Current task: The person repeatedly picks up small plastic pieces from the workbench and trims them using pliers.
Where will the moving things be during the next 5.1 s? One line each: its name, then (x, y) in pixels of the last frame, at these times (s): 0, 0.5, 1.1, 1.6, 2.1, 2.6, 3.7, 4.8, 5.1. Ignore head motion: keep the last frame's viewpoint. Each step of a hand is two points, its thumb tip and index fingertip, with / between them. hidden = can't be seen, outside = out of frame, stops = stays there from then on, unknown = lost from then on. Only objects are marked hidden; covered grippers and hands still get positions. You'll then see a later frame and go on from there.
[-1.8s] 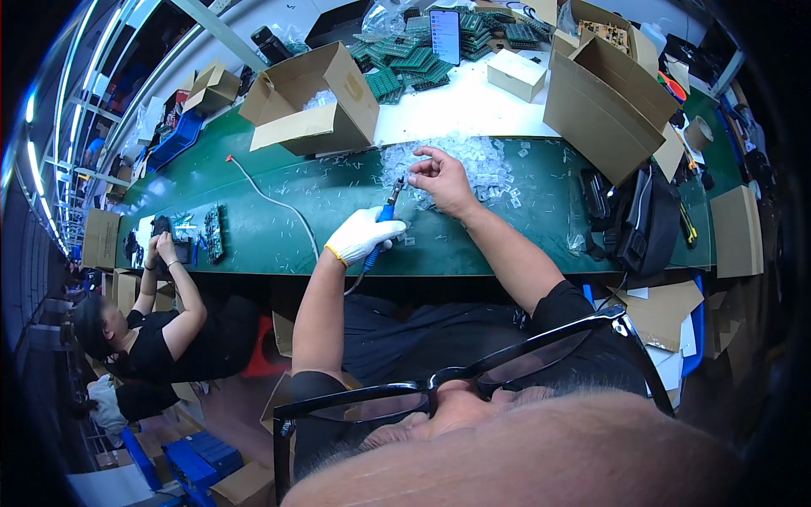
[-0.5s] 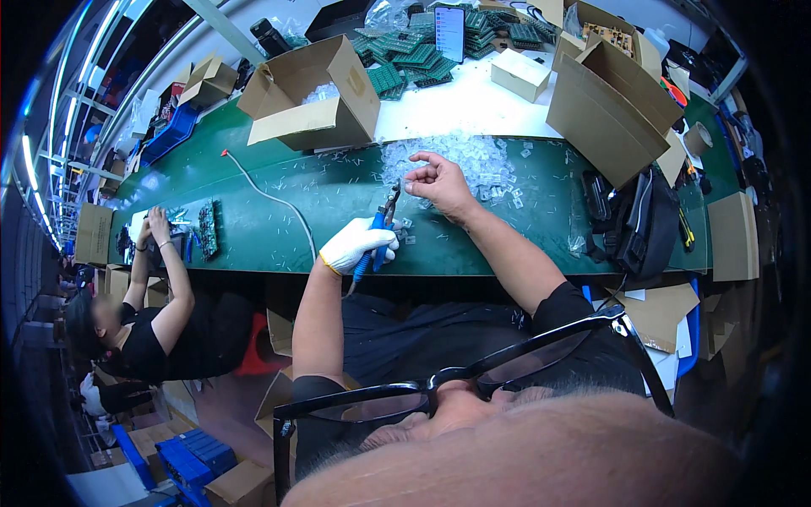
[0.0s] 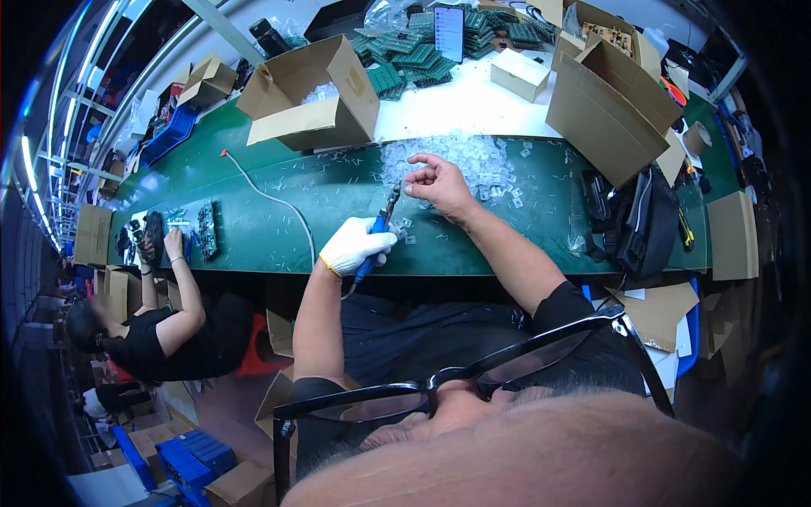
blue-handled cutting pliers: (381, 223) (363, 217) (359, 215) (360, 213) (378, 213) (383, 215) (357, 213) (375, 216) (378, 215)
small clear plastic piece: hidden hidden hidden hidden (419, 167) (404, 179) hidden hidden hidden
small clear plastic piece: hidden hidden hidden hidden hidden hidden hidden (419, 164) (400, 182)
left hand: (396, 236)/(395, 238) (375, 218)/(380, 220) (367, 218)/(380, 218) (368, 218)/(380, 217) (391, 223)/(392, 221) (398, 227)/(399, 226) (364, 217)/(378, 217) (390, 227)/(390, 222) (391, 228)/(395, 222)
right hand: (406, 189)/(407, 161) (405, 196)/(405, 174) (425, 191)/(412, 182) (422, 196)/(409, 185) (420, 169)/(418, 164) (409, 179)/(408, 163) (427, 176)/(422, 169) (418, 166)/(415, 164) (407, 179)/(405, 176)

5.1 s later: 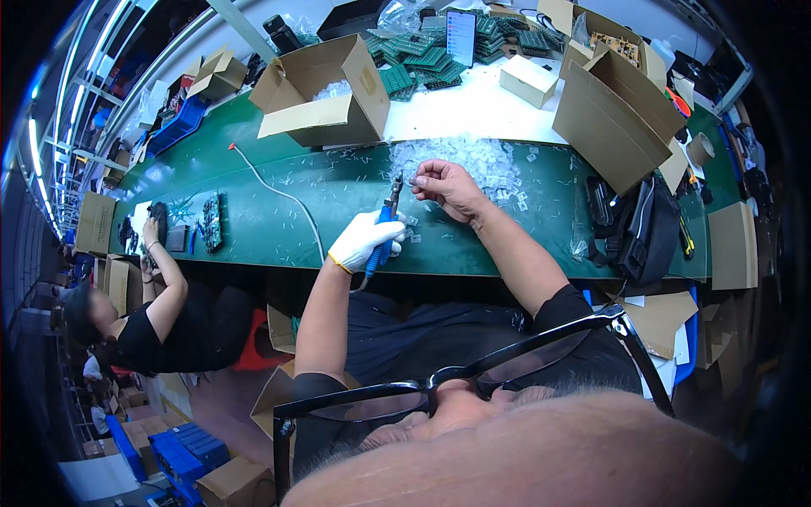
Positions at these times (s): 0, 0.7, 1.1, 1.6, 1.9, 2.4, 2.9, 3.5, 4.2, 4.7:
blue-handled cutting pliers: (388, 213) (388, 224) (384, 218) (365, 211) (365, 212) (365, 211) (376, 216) (384, 222) (384, 227) (368, 214)
left hand: (400, 226)/(404, 221) (403, 241)/(401, 236) (399, 233)/(397, 235) (373, 218)/(386, 215) (373, 219)/(386, 216) (373, 217)/(386, 216) (390, 228)/(392, 223) (392, 239)/(398, 230) (398, 244)/(394, 239) (379, 223)/(388, 222)
right hand: (417, 178)/(416, 175) (411, 187)/(413, 185) (413, 187)/(414, 186) (419, 192)/(416, 185) (435, 190)/(424, 180) (421, 203)/(407, 197) (415, 184)/(407, 180) (411, 188)/(413, 181) (411, 191)/(412, 185) (411, 203)/(414, 200)

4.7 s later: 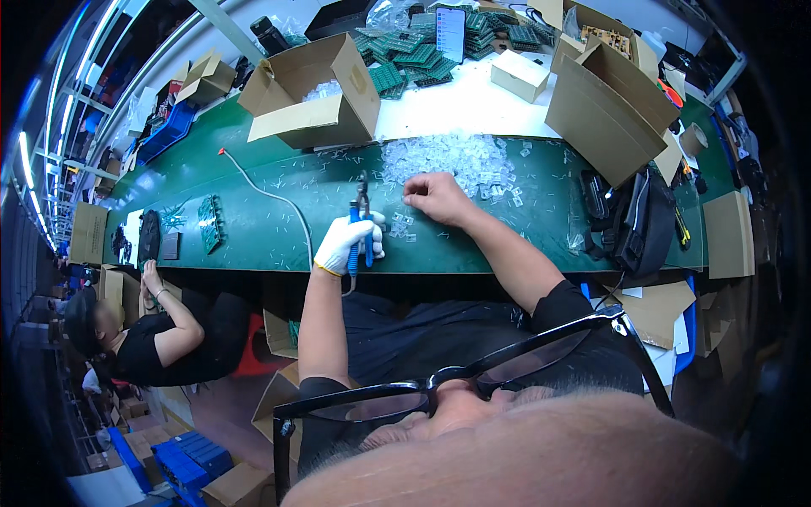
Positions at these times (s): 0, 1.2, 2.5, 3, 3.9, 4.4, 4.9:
blue-handled cutting pliers: (361, 214) (352, 218) (328, 227) (316, 221) (367, 224) (359, 229) (339, 222)
small clear plastic piece: hidden hidden (418, 164) (416, 163) (391, 179) (385, 189) (385, 205)
left hand: (373, 223)/(382, 221) (372, 215)/(376, 225) (334, 226)/(354, 216) (342, 252)/(336, 207) (375, 260)/(372, 222) (363, 259)/(360, 234) (352, 249)/(354, 226)
right hand: (404, 202)/(408, 198) (423, 165)/(407, 156) (421, 163)/(415, 159) (419, 162)/(414, 156) (398, 179)/(396, 173) (391, 190)/(389, 181) (391, 208)/(388, 201)

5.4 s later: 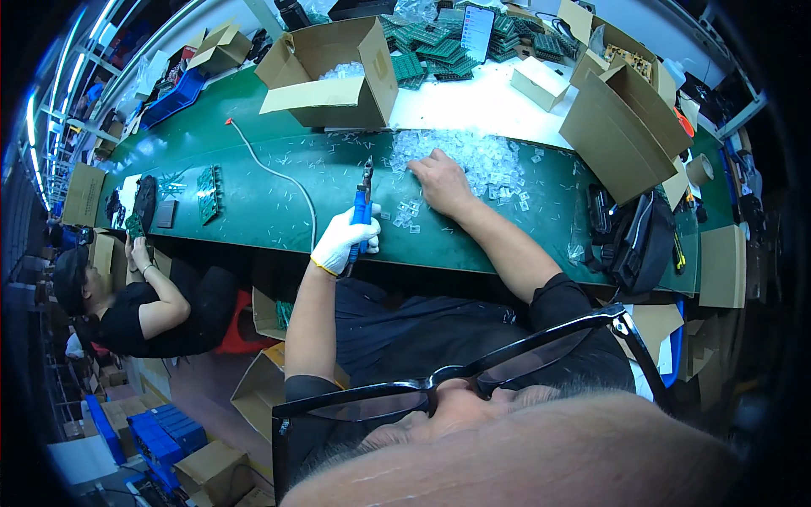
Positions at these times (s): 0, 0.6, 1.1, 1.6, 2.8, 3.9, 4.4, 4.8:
blue-handled cutting pliers: (362, 200) (388, 207) (385, 208) (388, 208) (364, 201) (388, 199) (392, 205) (388, 208)
small clear plastic piece: hidden (429, 154) (422, 160) (413, 170) (415, 184) hidden hidden hidden
small clear plastic piece: hidden hidden hidden hidden hidden (431, 145) (417, 166) (417, 170)
left hand: (374, 228)/(379, 210) (396, 240)/(393, 216) (394, 244)/(395, 214) (395, 246)/(396, 215) (378, 221)/(379, 206) (399, 226)/(397, 213) (400, 236)/(400, 214) (396, 236)/(394, 219)
right hand: (423, 176)/(412, 167) (436, 150)/(431, 145) (424, 162)/(417, 151) (419, 170)/(420, 164) (415, 183)/(419, 180) (433, 151)/(430, 135) (422, 165)/(424, 136) (422, 169)/(424, 138)

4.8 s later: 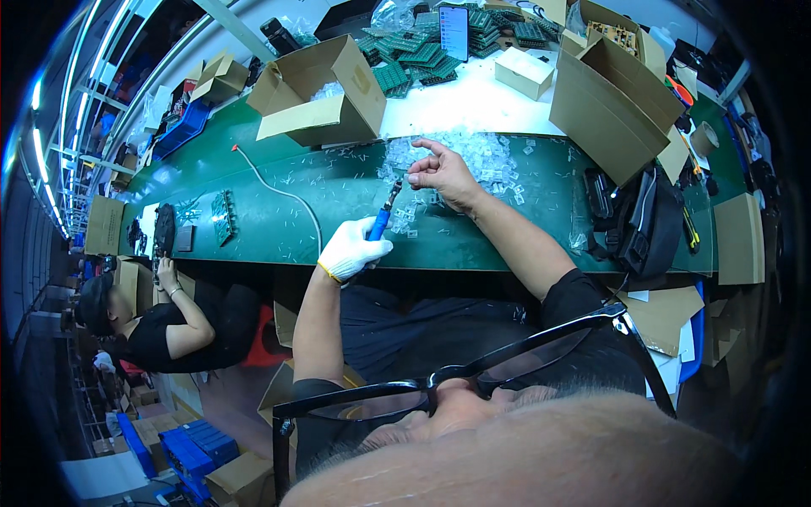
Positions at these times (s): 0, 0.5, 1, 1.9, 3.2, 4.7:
blue-handled cutting pliers: (381, 219) (360, 210) (358, 210) (394, 217) (357, 211) (393, 216)
left hand: (391, 246)/(390, 229) (372, 231)/(377, 215) (370, 229)/(376, 215) (403, 249)/(403, 232) (371, 230)/(375, 217) (405, 244)/(404, 228)
right hand: (411, 178)/(411, 145) (404, 207)/(400, 195) (438, 200)/(423, 187) (416, 165)/(411, 164) (420, 181)/(405, 173) (419, 175)/(411, 144)

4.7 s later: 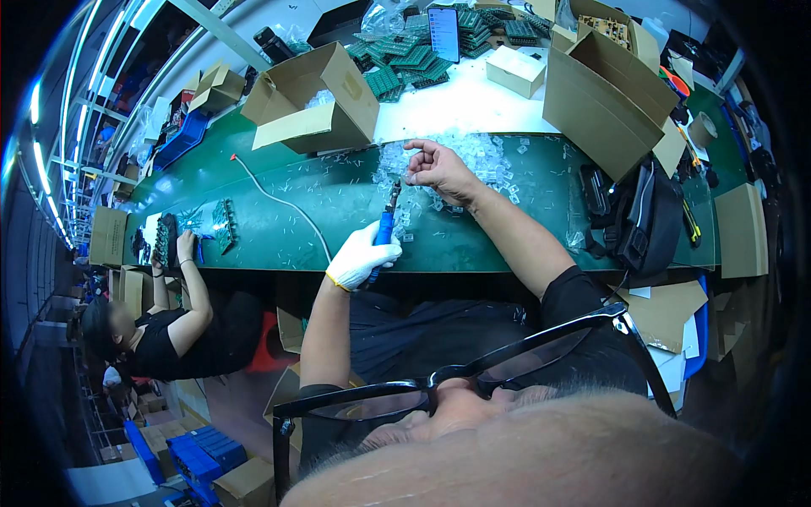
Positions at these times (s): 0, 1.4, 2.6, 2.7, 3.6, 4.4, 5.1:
blue-handled cutting pliers: (387, 222) (337, 216) (379, 228) (383, 228) (372, 226) (332, 213) (336, 209)
left hand: (399, 249)/(398, 233) (348, 226)/(356, 213) (387, 253)/(391, 236) (391, 257)/(396, 241) (386, 249)/(388, 238) (345, 218)/(351, 205) (348, 214)/(355, 202)
right hand: (411, 180)/(403, 148) (405, 198)/(396, 179) (403, 189)/(402, 178) (400, 192)/(399, 181) (402, 192)/(402, 185) (384, 239)/(381, 213) (383, 227)/(382, 207)

